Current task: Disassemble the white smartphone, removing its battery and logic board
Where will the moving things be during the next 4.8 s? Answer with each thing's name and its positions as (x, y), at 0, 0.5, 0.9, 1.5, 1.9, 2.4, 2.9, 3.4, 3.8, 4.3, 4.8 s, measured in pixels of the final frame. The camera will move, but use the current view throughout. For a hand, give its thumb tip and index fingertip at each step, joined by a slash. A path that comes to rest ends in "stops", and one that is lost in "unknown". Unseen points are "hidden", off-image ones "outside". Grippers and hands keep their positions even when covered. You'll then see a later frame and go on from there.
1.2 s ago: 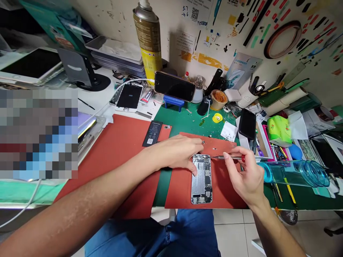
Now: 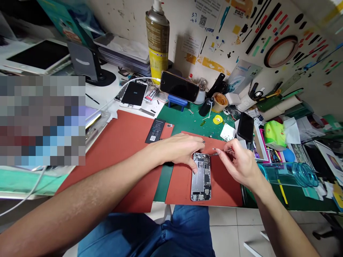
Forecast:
silver screwdriver with red cap: (223, 152) (223, 152) (223, 151) (223, 152) (223, 152) (224, 152) (230, 156) (227, 156) (231, 155) (250, 193) (250, 205)
left hand: (198, 170)/(195, 156) (198, 170)/(195, 156) (197, 169)/(196, 155) (197, 169)/(197, 156) (198, 169)/(197, 156) (198, 169)/(197, 156) (200, 153)/(203, 153) (202, 158)/(203, 155) (208, 153)/(207, 155) (212, 148)/(212, 150) (225, 143)/(222, 146)
right hand: (219, 152)/(225, 155) (220, 152)/(223, 153) (220, 152)/(223, 153) (220, 153)/(221, 150) (220, 153)/(223, 150) (220, 153)/(223, 148) (230, 153)/(236, 151) (229, 153)/(234, 152) (231, 151)/(238, 152) (251, 190)/(260, 192) (250, 205)/(257, 204)

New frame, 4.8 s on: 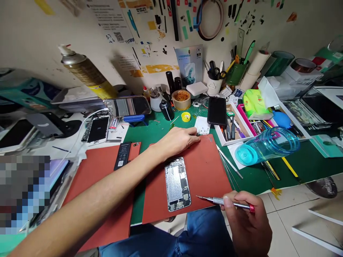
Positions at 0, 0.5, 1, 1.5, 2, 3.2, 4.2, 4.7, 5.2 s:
silver screwdriver with red cap: (225, 203) (229, 202) (226, 204) (228, 199) (244, 172) hidden hidden (216, 180) (216, 180)
thin metal tweezers: (227, 171) (227, 171) (227, 171) (227, 171) (227, 171) (225, 165) (205, 170) (183, 185) (182, 188)
left hand: (196, 139)/(197, 143) (196, 140)/(198, 143) (194, 142)/(198, 146) (180, 145)/(182, 143) (164, 152)/(172, 149) (169, 160)/(164, 166) stops
right hand: (227, 202)/(232, 199) (231, 200)/(235, 198) (228, 201)/(232, 200) (227, 202)/(232, 202) (249, 178)/(245, 173) (232, 173)/(231, 172) (207, 174)/(201, 171) (191, 184)/(178, 182) (190, 188)/(175, 184)

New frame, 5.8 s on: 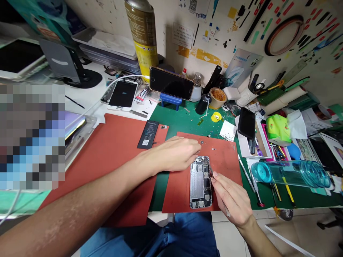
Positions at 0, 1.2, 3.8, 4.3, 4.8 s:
silver screwdriver with red cap: (255, 189) (255, 189) (255, 189) (254, 185) (250, 183)
thin metal tweezers: (219, 187) (229, 163) (279, 189) (277, 191) (277, 191)
right hand: (218, 187)/(212, 179) (231, 169)/(223, 163) (289, 193)/(281, 189) (261, 195)/(259, 193) unknown

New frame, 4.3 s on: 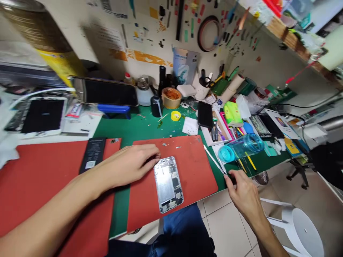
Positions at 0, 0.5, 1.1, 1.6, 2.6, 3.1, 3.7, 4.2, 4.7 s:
silver screwdriver with red cap: (223, 168) (218, 168) (210, 167) (202, 173) (193, 175) (195, 174) (194, 174) stops
left hand: (161, 158)/(156, 164) (157, 154)/(156, 160) (158, 173)/(153, 167) (158, 182)/(165, 162) stops

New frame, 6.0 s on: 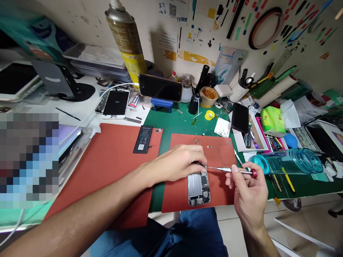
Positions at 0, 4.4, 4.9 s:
left hand: (205, 170)/(206, 169) (196, 141)/(192, 144) (198, 142)/(193, 142)

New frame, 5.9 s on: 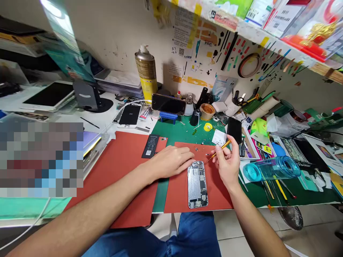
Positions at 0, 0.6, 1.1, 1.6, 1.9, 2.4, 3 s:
orange screwdriver: (219, 149) (215, 152) (213, 155) (211, 156) (210, 156) (207, 162) (205, 163)
left hand: (193, 161)/(191, 161) (189, 178)/(190, 165) (188, 179)/(190, 166) (188, 180)/(191, 165) (189, 180)/(190, 165) (190, 180)/(191, 165) (189, 179)/(185, 167)
right hand: (217, 147)/(225, 136) (212, 152)/(219, 142) (207, 157)/(214, 147) (206, 159)/(211, 148) (205, 159)/(210, 148) (202, 164)/(202, 156) (200, 164)/(203, 166)

